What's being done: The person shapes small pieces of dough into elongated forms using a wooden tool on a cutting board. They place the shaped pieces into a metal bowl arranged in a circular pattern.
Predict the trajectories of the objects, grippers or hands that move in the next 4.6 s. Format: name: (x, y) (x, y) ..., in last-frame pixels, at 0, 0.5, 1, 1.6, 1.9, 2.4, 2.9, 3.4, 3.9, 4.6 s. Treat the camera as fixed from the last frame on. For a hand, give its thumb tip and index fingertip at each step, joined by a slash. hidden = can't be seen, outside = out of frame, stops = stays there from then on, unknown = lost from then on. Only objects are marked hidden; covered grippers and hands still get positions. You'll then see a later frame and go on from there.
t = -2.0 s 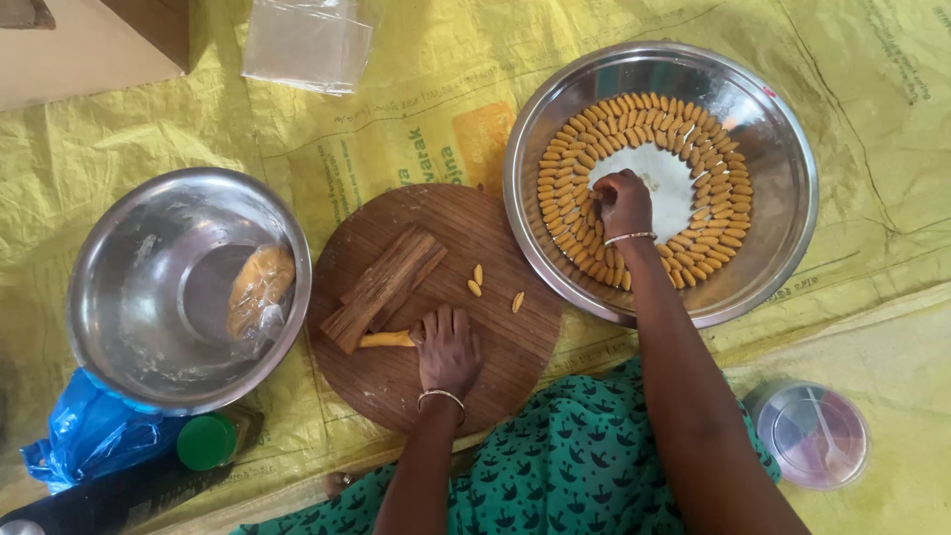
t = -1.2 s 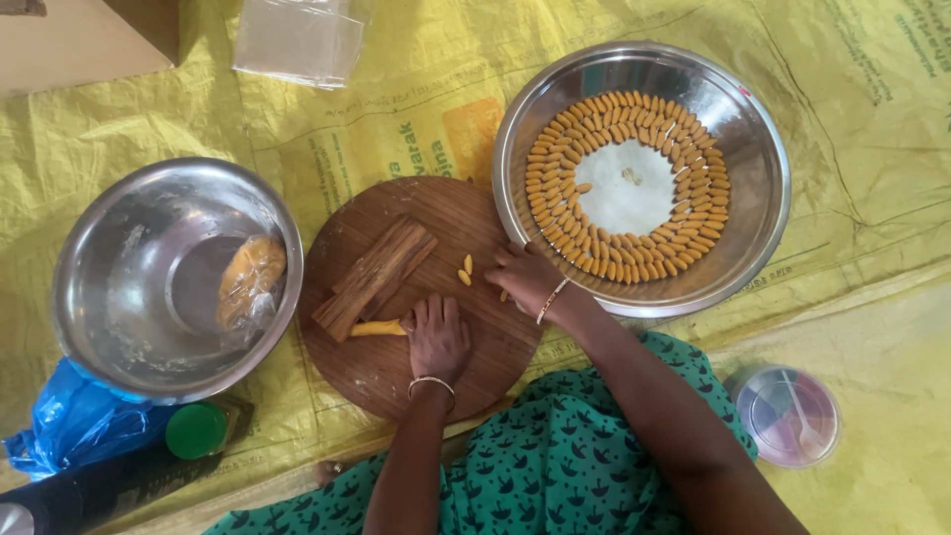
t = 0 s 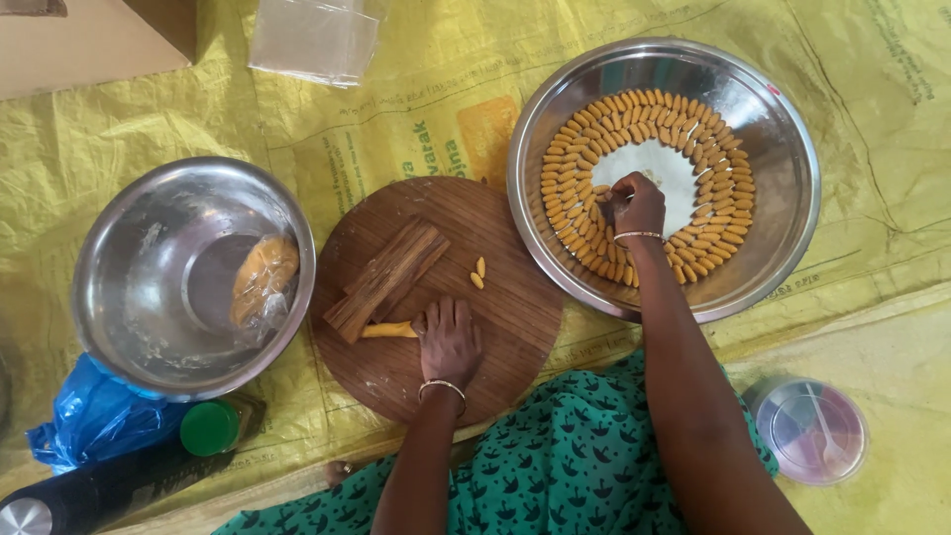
small tapered dough piece: (480, 266) (480, 266) (480, 266) (487, 265) (487, 265) (649, 187) (609, 203) (608, 204) (609, 206) hidden
right hand: (612, 197)/(617, 192) (621, 194)/(620, 185) (602, 186)/(597, 176) (502, 262)/(487, 255) (500, 265)/(482, 254) (626, 181)/(630, 176) (611, 196)/(620, 195) (608, 195)/(622, 196) (613, 195)/(621, 193) (612, 202)/(622, 199)

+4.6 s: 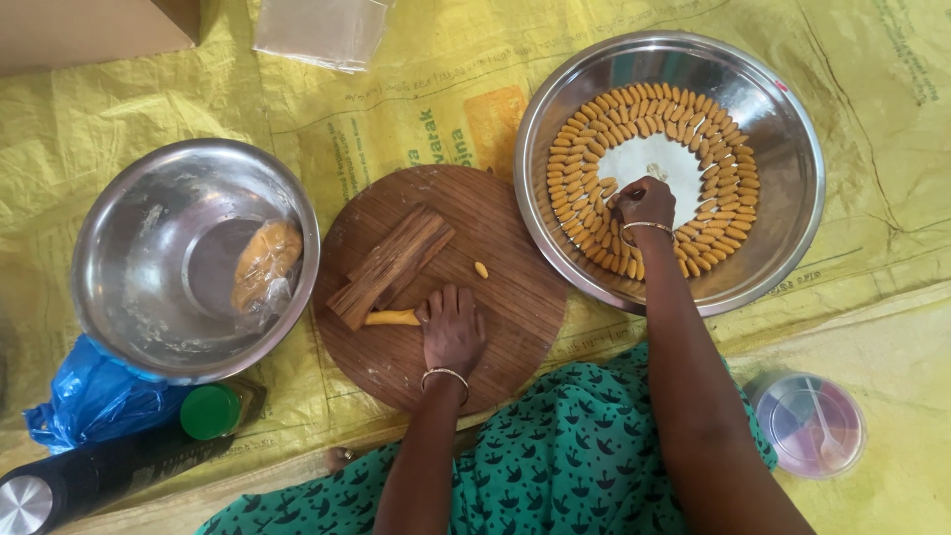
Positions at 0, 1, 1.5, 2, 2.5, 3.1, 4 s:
small tapered dough piece: (481, 269) (481, 269) (481, 269) (481, 269) (481, 266) (654, 191) (616, 208)
right hand: (613, 198)/(623, 195) (621, 192)/(621, 187) (613, 197)/(622, 195) (614, 195)/(620, 192) (488, 268)/(488, 250) (633, 191)/(638, 187) (617, 198)/(627, 199)

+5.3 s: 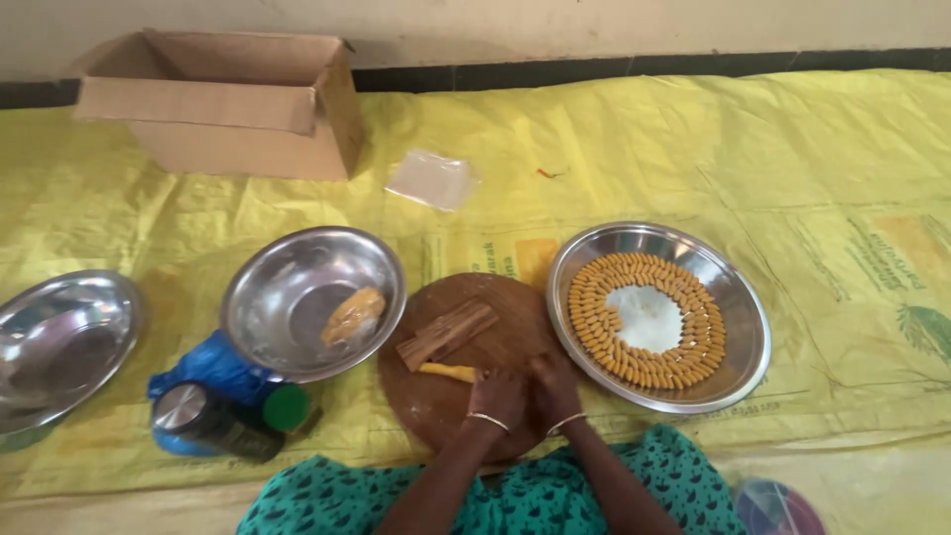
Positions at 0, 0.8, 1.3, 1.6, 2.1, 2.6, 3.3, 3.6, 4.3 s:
long yellow dough roll: (462, 373) (463, 374) (469, 385) (465, 393) (475, 399) (492, 384) (495, 372) (488, 387) (469, 387)
left hand: (522, 393)/(519, 383) (483, 435)/(482, 414) (474, 407)/(481, 382) (467, 404)/(474, 388) (468, 407)/(474, 396) (444, 400)/(446, 386) (447, 395)/(447, 370) (438, 408)/(437, 381) (511, 416)/(508, 378)
right hand: (528, 370)/(525, 352) (472, 399)/(471, 369) (510, 409)/(504, 392) (500, 407)/(490, 390) (494, 411)/(495, 394) (524, 378)/(521, 370) (540, 374)/(533, 365) (532, 390)/(526, 376) (521, 388)/(512, 368)

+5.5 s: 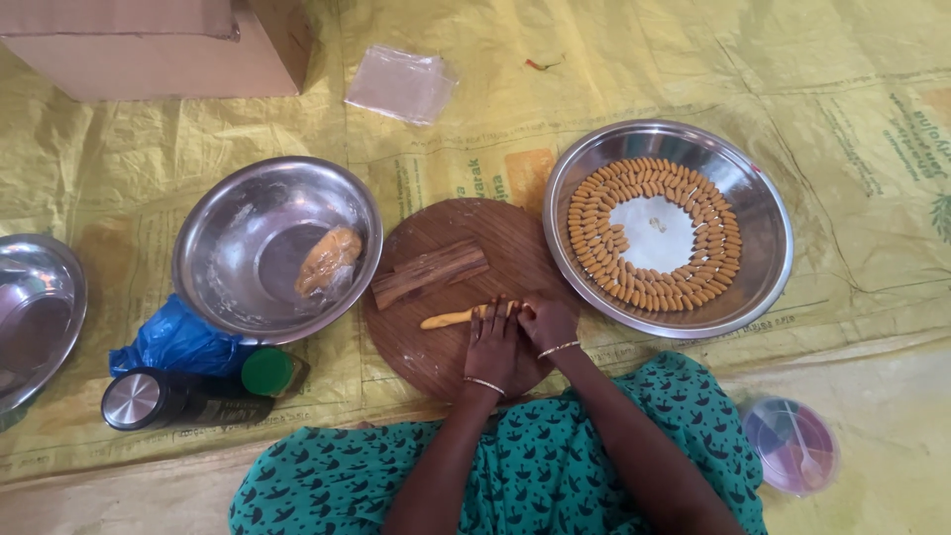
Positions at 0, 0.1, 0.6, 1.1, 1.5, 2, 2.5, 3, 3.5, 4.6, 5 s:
left hand: (512, 337)/(512, 302) (511, 333)/(512, 298) (516, 335)/(516, 297) (526, 317)/(517, 291) (540, 318)/(531, 300) (598, 312)/(575, 261) (571, 296)/(553, 247) (552, 309)/(533, 270) (571, 317)/(568, 269) (563, 293)/(535, 251) (575, 297)/(548, 252)
right hand: (524, 310)/(524, 299) (520, 302)/(523, 297) (547, 300)/(538, 294) (526, 299)/(523, 299) (558, 271)/(511, 273) (574, 276)/(525, 258) (573, 282)/(521, 267) (555, 289)/(520, 280) (559, 287)/(515, 267) (571, 281)/(520, 276) (586, 281)/(528, 271)

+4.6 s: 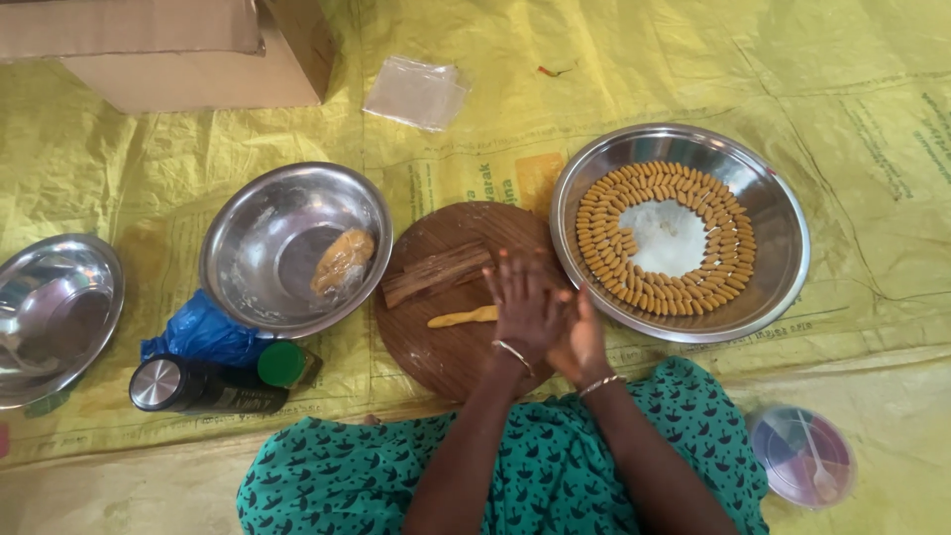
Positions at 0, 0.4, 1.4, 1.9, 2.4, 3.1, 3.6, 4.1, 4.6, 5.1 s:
small rounded dough bit: hidden hidden (542, 291) (543, 286) (539, 276) (546, 274) (537, 278) (510, 244) stops
left hand: (575, 297)/(547, 255) (586, 301)/(560, 256) (517, 329)/(500, 296) (525, 338)/(506, 303) (523, 337)/(504, 303) (524, 341)/(504, 306) (524, 339)/(506, 305) (523, 344)/(522, 305) stops
right hand: (582, 285)/(532, 279) (598, 285)/(540, 275) (558, 289)/(550, 284) (564, 284)/(553, 287) (563, 285)/(558, 278) (575, 278)/(556, 285) (555, 290)/(553, 284) (543, 312)/(534, 299) (529, 323)/(531, 308) (535, 325)/(527, 303)

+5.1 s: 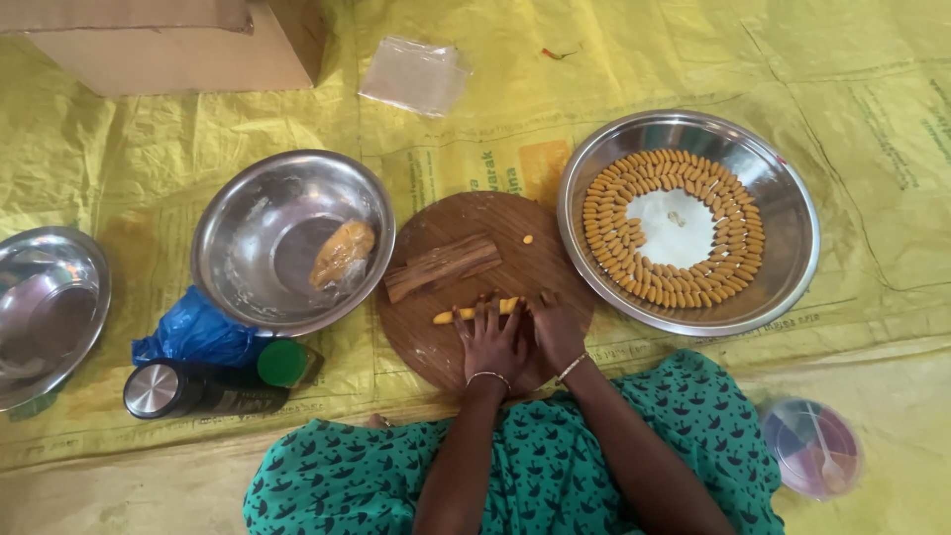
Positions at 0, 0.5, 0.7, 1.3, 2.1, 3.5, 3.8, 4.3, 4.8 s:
small rounded dough bit: hidden (525, 303) (530, 300) (542, 285) (552, 282) (558, 284) (554, 278) (555, 284) (562, 287)
right hand: (536, 315)/(528, 294) (524, 296)/(528, 310) (531, 289)/(526, 308) (546, 287)/(539, 276) (558, 282)/(547, 276) (554, 280)/(550, 273) (555, 278)/(548, 270) (548, 279)/(542, 280) (559, 269)/(547, 282)

